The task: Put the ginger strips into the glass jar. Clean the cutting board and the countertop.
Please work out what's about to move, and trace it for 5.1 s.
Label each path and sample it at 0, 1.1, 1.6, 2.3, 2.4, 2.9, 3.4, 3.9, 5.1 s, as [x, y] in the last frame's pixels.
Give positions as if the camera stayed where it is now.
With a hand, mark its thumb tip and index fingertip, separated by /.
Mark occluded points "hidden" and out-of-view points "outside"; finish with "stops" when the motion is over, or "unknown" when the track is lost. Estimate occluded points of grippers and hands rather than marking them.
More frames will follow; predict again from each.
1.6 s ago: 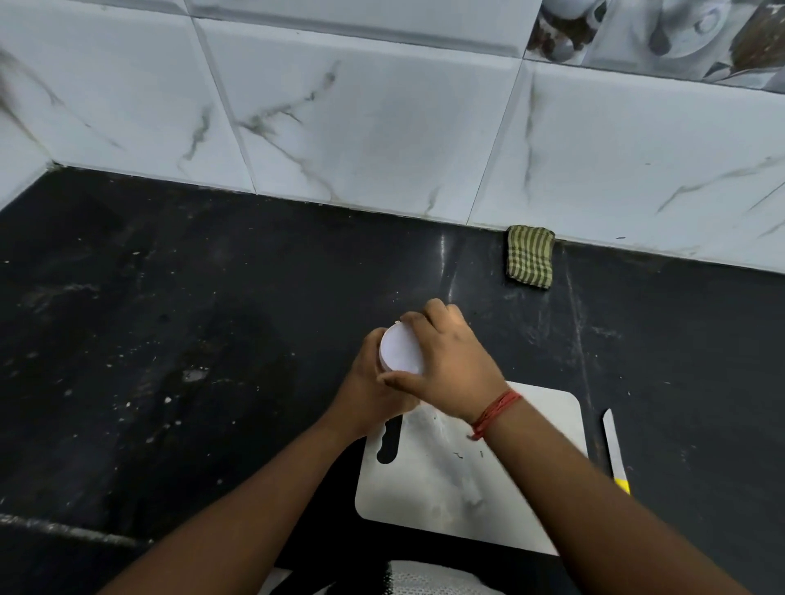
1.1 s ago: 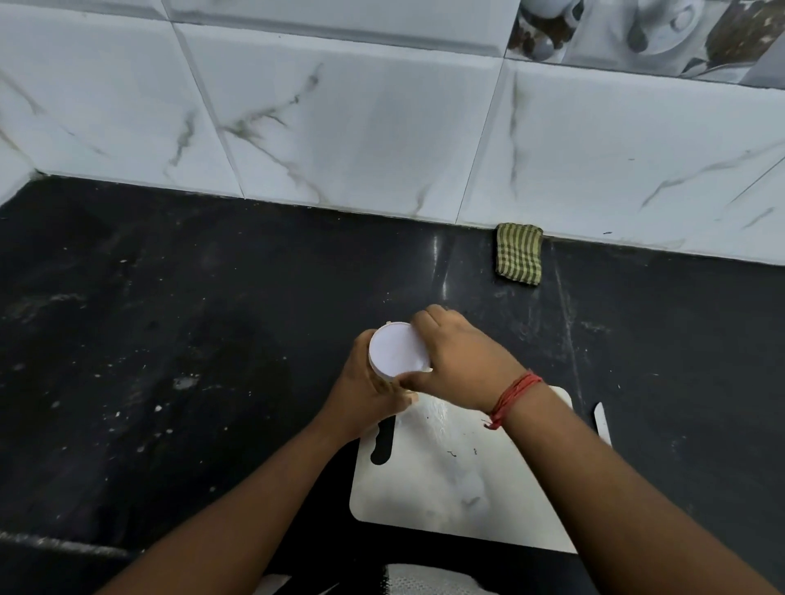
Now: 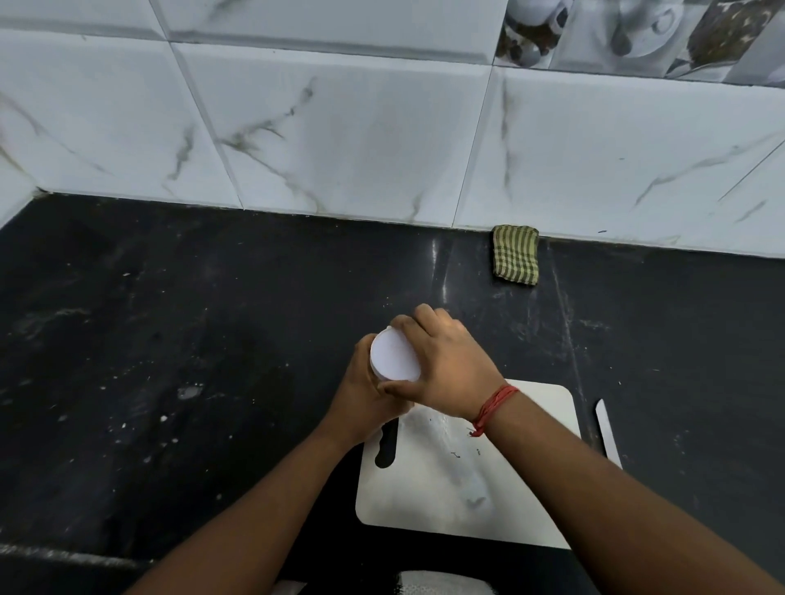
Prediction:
glass jar of ginger strips: [390, 375] [394, 376] [399, 355] [398, 307] stops
white jar lid: [397, 353] [399, 352] [402, 331] [400, 284] stops
yellow-handled knife: [611, 447] [611, 447] [611, 447] [611, 447] [611, 447] [611, 447] [611, 447] [635, 442] [633, 505]
small ginger scraps: hidden [555, 437] [555, 437] [555, 437] [555, 437] [555, 437] [555, 437] [555, 437] [569, 445]
left hand: [414, 399]/[388, 340] [412, 406]/[383, 340] [404, 379]/[384, 325] [399, 338]/[379, 285] [397, 341]/[379, 289] [394, 362]/[387, 333] [410, 406]/[407, 381] [399, 414]/[381, 391] [401, 421]/[410, 388]
right hand: [380, 383]/[394, 321] [389, 375]/[420, 322] [411, 361]/[422, 329] [409, 313]/[421, 290] [409, 316]/[422, 293] [423, 349]/[438, 320] [475, 411]/[485, 376] [597, 460]/[601, 446] [627, 491]/[628, 464]

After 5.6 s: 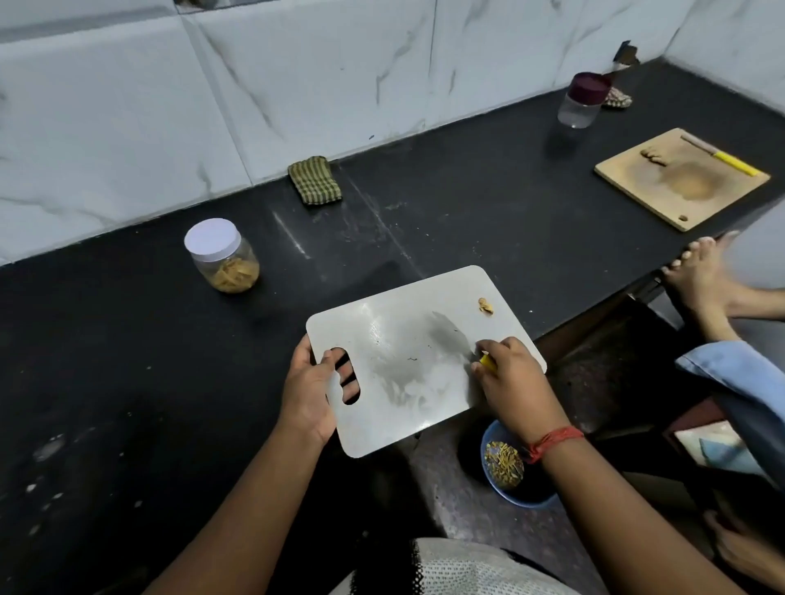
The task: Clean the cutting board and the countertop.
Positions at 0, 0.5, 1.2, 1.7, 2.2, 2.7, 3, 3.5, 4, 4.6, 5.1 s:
steel cutting board: [421, 357] [494, 400] [519, 473] [500, 489] [482, 482] [483, 478] [489, 477] [531, 468] [536, 402] [395, 352] [344, 341]
yellow-handled knife: [485, 358] [565, 410] [581, 488] [542, 507] [525, 492] [526, 490] [527, 498] [577, 484] [585, 412] [438, 346] [386, 318]
small ginger scraps: [486, 305] [547, 343] [565, 417] [543, 456] hidden hidden hidden hidden hidden hidden hidden
left hand: [337, 353]/[332, 324] [405, 402]/[402, 369] [442, 480]/[441, 456] [445, 491]/[454, 481] [445, 474]/[447, 465] [447, 469]/[453, 459] [448, 461]/[451, 449] [466, 435]/[466, 416] [458, 389]/[465, 376] [307, 353]/[314, 338] [251, 341]/[256, 334]
right hand: [474, 359]/[477, 344] [573, 415]/[562, 399] [593, 494]/[582, 480] [554, 517]/[547, 504] [528, 500]/[528, 492] [529, 500]/[531, 493] [534, 506]/[534, 500] [584, 493]/[598, 494] [589, 418]/[596, 418] [441, 348]/[443, 347] [389, 318]/[389, 317]

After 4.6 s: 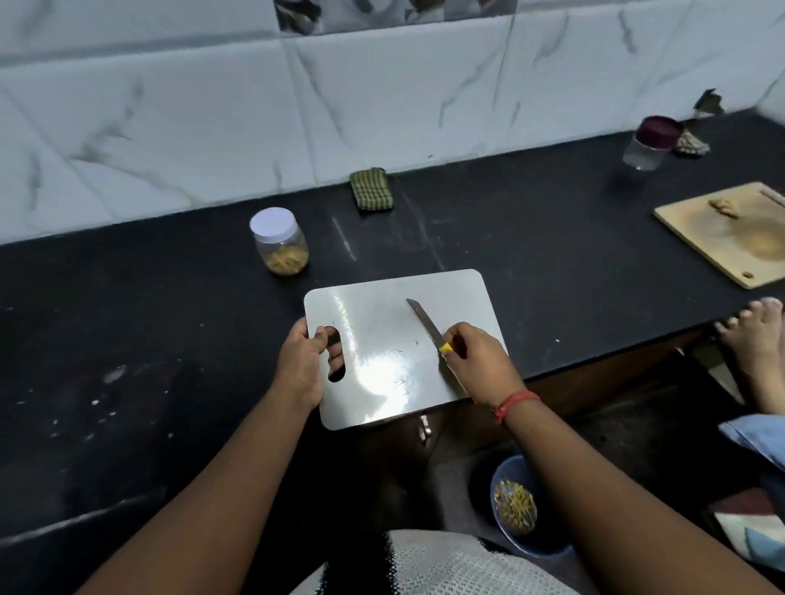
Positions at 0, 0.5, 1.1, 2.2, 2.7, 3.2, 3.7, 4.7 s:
steel cutting board: [405, 347] [362, 330] [368, 337] stops
yellow-handled knife: [445, 348] [404, 317] [404, 319] [339, 245] stops
green checked cloth: [372, 190] [372, 190] [372, 190] [372, 190] [365, 180] [368, 188] [379, 252] [377, 282]
left hand: [325, 332]/[333, 319] [281, 315]/[287, 310] [283, 333]/[278, 335] [307, 302]/[288, 284] [310, 294]/[294, 277] [306, 297]/[289, 280] [319, 304]/[304, 286] [345, 332]/[324, 307]
right hand: [448, 350]/[449, 349] [405, 316]/[405, 314] [405, 315]/[406, 313] [343, 244]/[344, 239] [360, 200]/[368, 185] [380, 181]/[381, 179] [393, 238]/[388, 236] [366, 318]/[372, 278]

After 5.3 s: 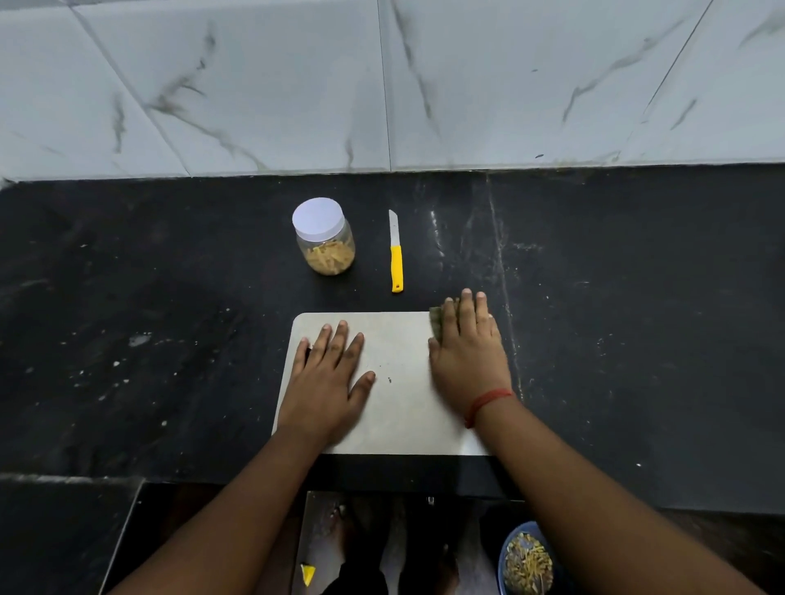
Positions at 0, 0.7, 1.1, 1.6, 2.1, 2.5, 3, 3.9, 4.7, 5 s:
green checked cloth: [444, 319] [406, 371] [438, 356] [436, 375] [400, 379] [330, 377] [383, 336] [325, 325] [303, 322] [346, 338]
left hand: [368, 371]/[357, 332] [362, 370]/[354, 333] [362, 369]/[356, 333] [355, 369]/[352, 332] [299, 370]/[295, 334] [298, 371]/[293, 335] [299, 368]/[293, 335] [298, 369]/[295, 337] [261, 362]/[254, 325] [259, 360]/[254, 324]
right hand: [436, 336]/[453, 301] [411, 392]/[412, 352] [429, 374]/[452, 339] [434, 393]/[459, 360] [404, 398]/[429, 361] [342, 399]/[357, 361] [381, 345]/[403, 318] [338, 341]/[349, 311] [318, 334]/[328, 305] [353, 353]/[368, 324]

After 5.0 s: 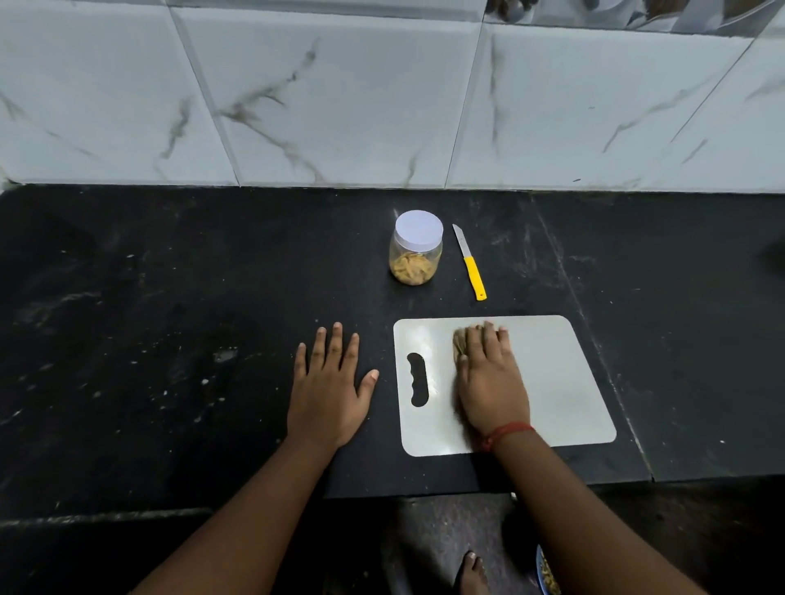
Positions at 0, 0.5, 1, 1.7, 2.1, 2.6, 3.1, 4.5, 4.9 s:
green checked cloth: [465, 342] [449, 368] [400, 411] [390, 369] [459, 339] [466, 371] [403, 418] [510, 351] [550, 335]
left hand: [371, 369]/[349, 334] [370, 368]/[351, 334] [370, 369]/[350, 335] [367, 370]/[350, 336] [366, 369]/[348, 336] [369, 366]/[350, 335] [369, 369]/[350, 335] [398, 375]/[373, 345] [401, 375]/[373, 342]
right hand: [467, 357]/[470, 330] [454, 386]/[455, 352] [415, 434]/[405, 392] [407, 383]/[399, 349] [458, 357]/[463, 330] [467, 395]/[477, 361] [416, 445]/[415, 398] [527, 374]/[518, 338] [553, 358]/[559, 327]

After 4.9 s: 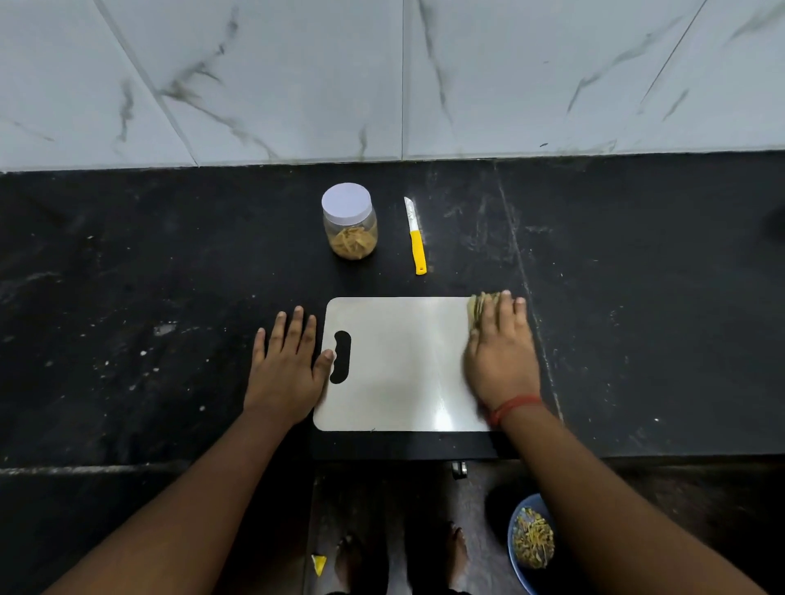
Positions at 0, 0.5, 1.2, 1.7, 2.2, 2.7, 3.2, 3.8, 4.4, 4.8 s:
green checked cloth: [481, 310] [349, 401] [414, 377] [436, 386] [501, 377] [474, 349] [436, 307] [485, 260] [465, 168] [463, 164]
left hand: [325, 349]/[307, 318] [329, 348]/[311, 317] [324, 352]/[307, 323] [323, 351]/[308, 321] [323, 350]/[307, 321] [323, 350]/[308, 321] [323, 350]/[309, 320] [371, 322]/[360, 295] [406, 305]/[390, 278] [398, 306]/[382, 279]
right hand: [480, 333]/[493, 302] [372, 428]/[361, 382] [434, 409]/[439, 361] [456, 422]/[452, 370] [511, 407]/[523, 365] [494, 378]/[495, 336] [459, 329]/[453, 294] [498, 283]/[494, 248] [457, 187]/[464, 166] [446, 173]/[463, 155]

